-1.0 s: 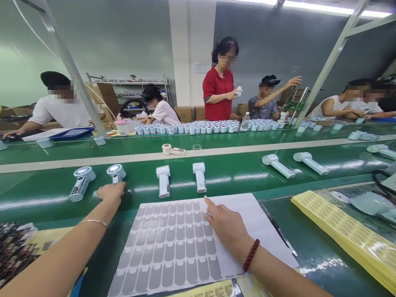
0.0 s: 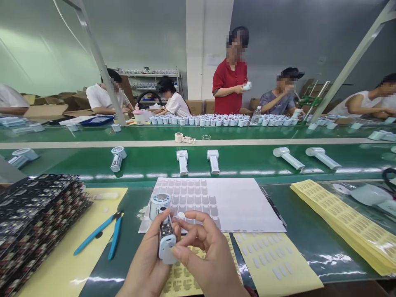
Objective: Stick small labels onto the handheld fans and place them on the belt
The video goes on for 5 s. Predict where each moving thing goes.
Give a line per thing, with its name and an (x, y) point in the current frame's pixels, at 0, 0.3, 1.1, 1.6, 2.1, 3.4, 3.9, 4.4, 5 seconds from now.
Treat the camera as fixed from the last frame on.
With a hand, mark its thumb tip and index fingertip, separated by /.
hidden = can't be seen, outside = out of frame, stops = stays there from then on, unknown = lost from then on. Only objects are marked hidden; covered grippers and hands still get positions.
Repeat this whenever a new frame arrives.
light blue handheld fan: (163, 224) (160, 230) (166, 237) (187, 242) (188, 237) (183, 195) (170, 152) (173, 159) (173, 159)
light blue handheld fan: (118, 158) (118, 158) (118, 158) (118, 158) (118, 158) (118, 158) (118, 158) (149, 151) (162, 213)
left hand: (171, 213)/(170, 214) (168, 215)/(167, 218) (171, 224)/(174, 222) (200, 244)/(191, 230) (199, 244)/(189, 232) (181, 203)/(185, 196) (168, 155)/(166, 154) (149, 156)/(147, 157) (165, 209)/(172, 204)
right hand: (173, 253)/(181, 220) (169, 254)/(177, 223) (168, 260)/(192, 208) (233, 226)/(234, 235) (232, 237)/(234, 244) (205, 201)/(201, 202) (220, 204)/(210, 193) (218, 201)/(211, 188) (190, 235)/(192, 208)

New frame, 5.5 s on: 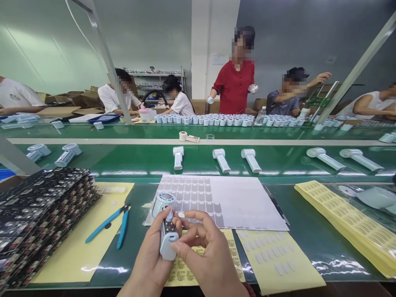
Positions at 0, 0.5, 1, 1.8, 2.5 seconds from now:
light blue handheld fan: (166, 223) (166, 223) (184, 228) (193, 232) (186, 212)
small grey sticker: (168, 250) (168, 247) (176, 267) hidden hidden
left hand: (172, 211)/(172, 211) (172, 212)/(171, 214) (189, 219)/(190, 217) (209, 239)/(199, 227) (179, 205)/(187, 203)
right hand: (176, 248)/(182, 219) (174, 248)/(180, 220) (223, 220)/(223, 207) (240, 243)/(241, 251) (189, 237)/(191, 242)

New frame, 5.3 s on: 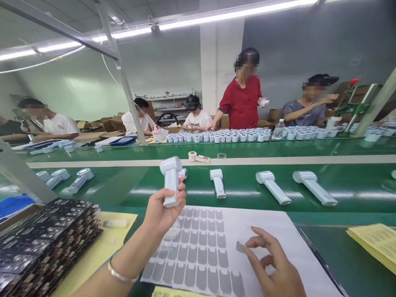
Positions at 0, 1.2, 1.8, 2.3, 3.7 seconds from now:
light blue handheld fan: (171, 180) outside outside outside (185, 294)
small grey sticker: (241, 247) outside outside hidden hidden
left hand: (174, 189)/(181, 178) (175, 264)/(174, 268) (173, 269)/(173, 273) outside/(203, 295) (184, 262)/(194, 258)
right hand: (248, 244)/(251, 231) outside/(188, 286) outside/(192, 271) outside outside

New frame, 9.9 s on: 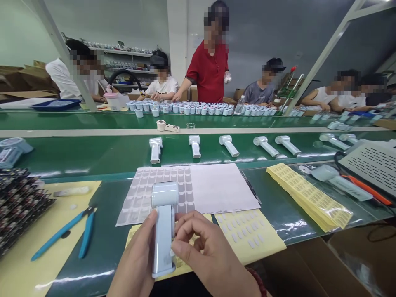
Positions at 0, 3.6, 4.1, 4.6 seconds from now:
light blue handheld fan: (164, 225) (145, 151) stops
left hand: (160, 211)/(166, 206) (168, 186)/(170, 177) (172, 185)/(172, 179) (169, 187)/(172, 180)

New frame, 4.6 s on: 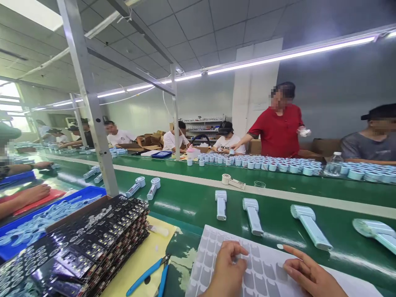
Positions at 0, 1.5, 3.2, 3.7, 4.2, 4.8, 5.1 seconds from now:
light blue handheld fan: (153, 188) (153, 188) (177, 184) (214, 223) (210, 252) (223, 292) outside
small grey sticker: (282, 271) (280, 269) (278, 271) (282, 268) (283, 264) (283, 285) outside
left hand: (243, 266)/(246, 256) (242, 265)/(245, 258) (182, 187)/(178, 187) (223, 240)/(207, 230) (206, 269)/(203, 261) outside/(228, 281) outside/(238, 296)
right hand: (285, 261)/(281, 249) (284, 262)/(280, 246) (282, 264)/(278, 248) (286, 261)/(283, 246) (285, 256)/(283, 242) (292, 280)/(284, 238) outside/(295, 272)

